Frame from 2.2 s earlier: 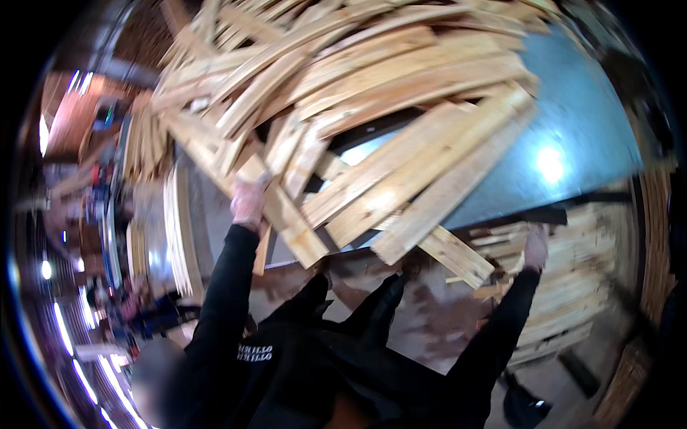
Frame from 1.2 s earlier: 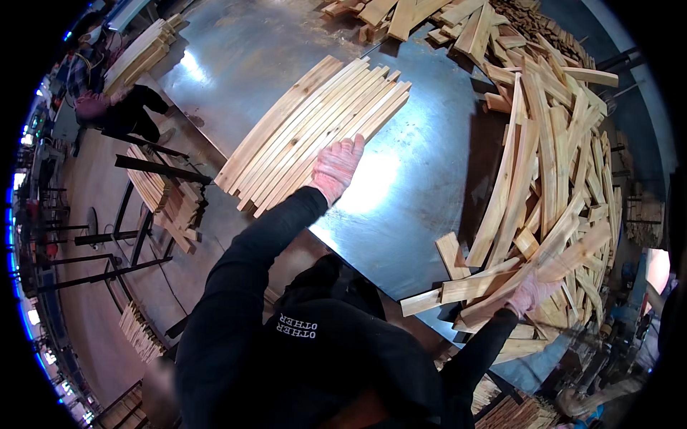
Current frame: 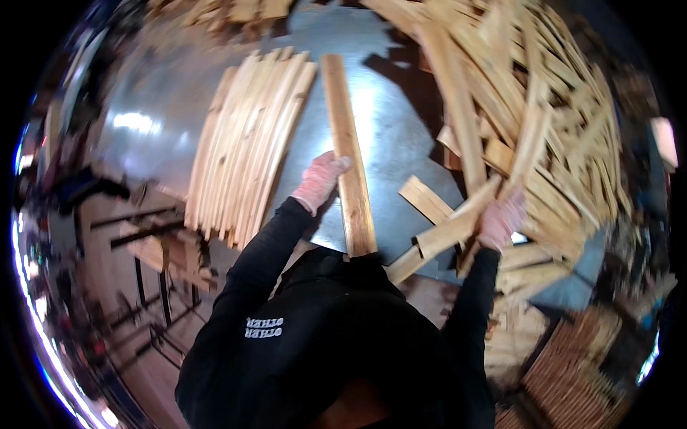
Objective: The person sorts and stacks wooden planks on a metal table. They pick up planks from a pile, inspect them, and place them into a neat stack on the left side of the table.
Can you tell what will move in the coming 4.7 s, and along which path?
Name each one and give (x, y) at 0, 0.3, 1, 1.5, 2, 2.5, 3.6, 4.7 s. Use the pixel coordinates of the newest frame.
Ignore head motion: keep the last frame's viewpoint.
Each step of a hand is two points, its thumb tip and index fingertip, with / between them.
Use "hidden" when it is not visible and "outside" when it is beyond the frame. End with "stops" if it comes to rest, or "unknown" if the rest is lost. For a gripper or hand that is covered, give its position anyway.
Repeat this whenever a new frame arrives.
stack of curved wooden planks: (249, 145) (249, 145) (267, 148) (262, 147) (228, 74) (297, 115) (274, 144) (170, 131)
light wooden plank: (348, 156) (294, 139) hidden hidden hidden hidden hidden hidden
curved wooden plank: (521, 172) (468, 168) hidden hidden hidden hidden hidden hidden
curved wooden plank: hidden hidden hidden hidden (151, 18) (240, 53) hidden hidden
left hand: (345, 160)/(344, 158) (294, 174)/(284, 157) (219, 134)/(216, 138) (245, 105)/(244, 89) (113, 57)/(164, 25) (228, 15)/(253, 40) (236, 160)/(233, 152) (145, 124)/(147, 124)
right hand: (491, 193)/(517, 184) (455, 208)/(473, 192) (308, 146)/(319, 143) (308, 106)/(328, 97) outside (323, 133)/(348, 123) (297, 169)/(320, 148) (182, 117)/(187, 117)

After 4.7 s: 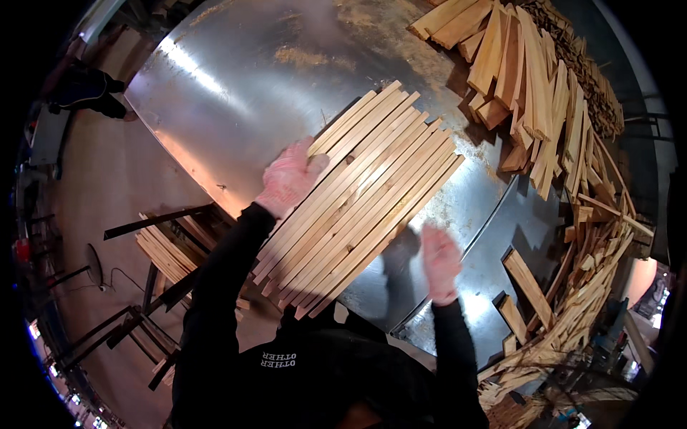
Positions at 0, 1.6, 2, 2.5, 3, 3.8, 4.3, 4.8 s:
stack of curved wooden planks: (360, 198) (339, 211) (341, 180) stops
light wooden plank: (511, 319) (511, 319) (511, 319) (502, 319) (469, 336) (444, 264) (349, 190) (367, 251)
reddish wooden plank: (528, 285) (528, 285) (528, 285) (528, 285) (507, 279) (406, 301) (406, 301) (457, 296)
curved wooden plank: hidden hidden hidden hidden hidden (531, 293) (461, 277) (485, 316)
left hand: (324, 158)/(306, 140) (182, 289)/(181, 285) (201, 301)/(196, 298) (426, 338)/(424, 325) (450, 340)/(462, 319) (408, 290)/(397, 276) (314, 225)/(298, 212) (411, 344)/(416, 329)
right hand: (425, 231)/(424, 229) (395, 232)/(414, 223) (406, 280)/(423, 265) (494, 318)/(499, 310) (524, 303)/(529, 295) (503, 324)/(517, 315) (470, 338)/(496, 315) (477, 363)/(471, 347)

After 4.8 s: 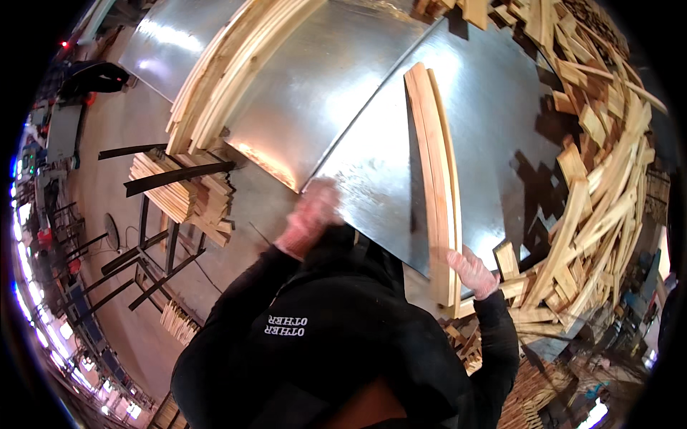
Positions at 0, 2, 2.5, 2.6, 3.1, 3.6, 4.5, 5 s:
reddish wooden plank: (429, 182) (243, 39) (237, 40) (250, 29) (286, 62) hidden hidden hidden
knotted wooden plank: hidden (567, 210) (463, 144) (456, 152) (466, 179) (457, 217) (446, 182) (458, 187)
knotted wooden plank: hidden hidden hidden hidden (564, 244) (512, 197) (436, 175) (450, 182)
reddish wooden plank: hidden hidden hidden hidden hidden hidden (498, 191) (436, 181)
left hand: (325, 201)/(332, 182) (234, 72)/(219, 51) (217, 68)/(214, 39) (225, 60)/(214, 30) (459, 184)/(468, 183) (455, 236)/(454, 223) (438, 210)/(429, 200) (445, 211)/(434, 198)
right hand: (447, 254)/(445, 238) (551, 243)/(569, 238) (461, 153)/(456, 155) (458, 146)/(452, 146) (533, 244)/(554, 258) (451, 279)/(479, 266) (457, 282)/(488, 264) (568, 225)/(582, 210)

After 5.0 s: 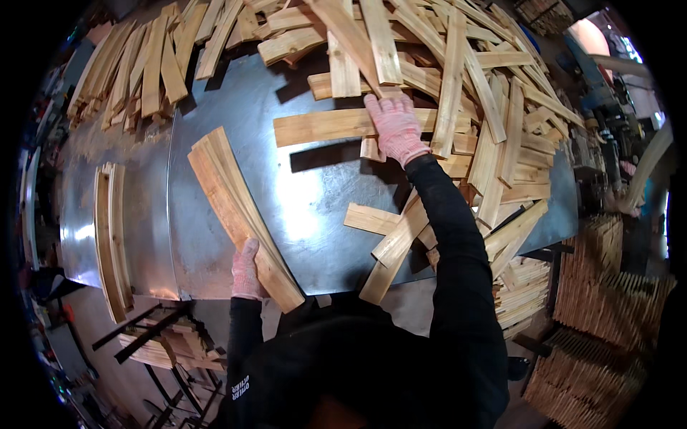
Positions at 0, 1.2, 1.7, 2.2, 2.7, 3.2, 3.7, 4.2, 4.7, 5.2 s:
knotted wooden plank: (251, 214) (221, 207) (221, 241) (221, 241) (225, 230) (181, 238) (133, 232) (119, 239) hidden hidden
knotted wooden plank: (244, 217) (215, 205) (216, 238) (216, 238) (222, 229) (182, 239) (136, 230) hidden hidden hidden
reddish wooden plank: (238, 225) (209, 203) (213, 235) (213, 235) (216, 229) (177, 242) (134, 230) hidden hidden hidden
curved wooden plank: hidden (439, 83) (165, 258) (102, 250) hidden hidden hidden hidden hidden hidden
light wooden plank: hidden hidden hidden hidden hidden hidden hidden hidden (378, 210) (293, 215)
left hand: (253, 241)/(254, 236) (234, 257)/(200, 244) (161, 262)/(153, 257) (110, 265)/(98, 254) (151, 258)/(126, 239) (184, 276)/(198, 266) (162, 277)/(142, 271) (161, 269)/(148, 258) (360, 234)/(355, 233) (297, 246)/(285, 233)
right hand: (381, 125)/(371, 98) (409, 143)/(422, 126) (250, 171)/(207, 167) (275, 213)/(283, 184) (251, 234)/(259, 226) (201, 248)/(205, 230) (141, 269)/(164, 247) (354, 209)/(383, 192) (372, 248)/(382, 237) (460, 188)/(458, 184)

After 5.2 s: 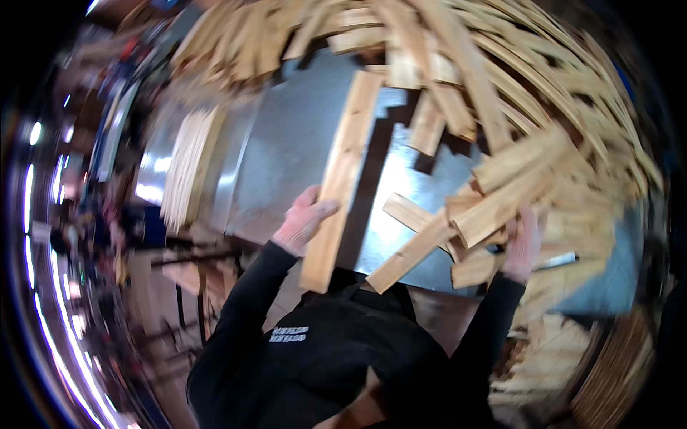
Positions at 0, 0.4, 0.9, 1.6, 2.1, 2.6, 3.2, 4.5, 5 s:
light wooden plank: (341, 180) (328, 179) (319, 173) (336, 171) (318, 185) (285, 161) (286, 164) (208, 169) hidden
knotted wooden plank: hidden hidden (486, 146) (380, 178) (342, 189) (292, 157) (292, 162) hidden hidden
reddish wooden plank: (515, 198) (460, 217) (419, 199) (419, 199) (419, 199) (419, 199) (419, 199) (406, 179) (316, 157)
curved wooden planks: hidden hidden hidden (516, 97) (452, 10) (441, 44) (299, 158) hidden hidden
left hand: (333, 206)/(330, 195) (329, 194)/(324, 190) (313, 194)/(311, 190) (336, 213)/(323, 199) (325, 233)/(318, 218) (286, 211)/(278, 190) (293, 219)/(269, 194) (216, 194)/(203, 185) (311, 186)/(317, 180)
right hand: (514, 214)/(512, 209) (371, 252)/(373, 250) (455, 164)/(488, 150) (492, 134)/(525, 119) (460, 62)/(497, 29) outside (293, 168)/(315, 166) (367, 164)/(414, 166) (466, 62)/(488, 43)

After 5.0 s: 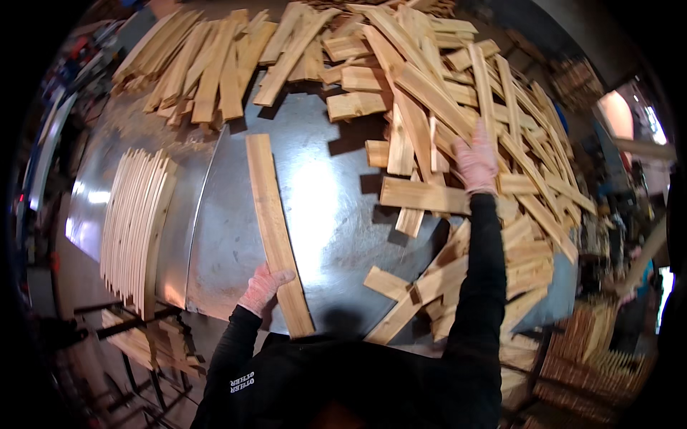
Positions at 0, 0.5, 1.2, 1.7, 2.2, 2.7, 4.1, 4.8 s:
reddish wooden plank: (277, 231) (283, 241) (300, 238) (262, 234) (265, 241) (260, 252) (226, 241) (254, 240)
light wooden plank: (483, 102) (431, 54) (291, 257) (236, 242) (254, 244) (250, 254) (211, 246) (234, 246)
curved wooden plank: hidden hidden (367, 81) (344, 75) (298, 214) (242, 255) (205, 246) (230, 247)
reddish wooden plank: hidden hidden hidden hidden hidden (399, 88) (272, 233) (225, 251)
left hand: (289, 273)/(289, 262) (266, 250)/(296, 242) (294, 256)/(299, 251) (259, 261)/(230, 249) (270, 280)/(258, 262) (262, 293)/(264, 283) (220, 293)/(204, 281) (221, 286)/(229, 289)
right hand: (446, 141)/(469, 123) (444, 97)/(460, 88) (397, 121)/(416, 78) (386, 123)/(410, 84) (307, 193)/(291, 209) (389, 121)/(423, 108) (257, 211)/(264, 218) (226, 270)/(249, 254)

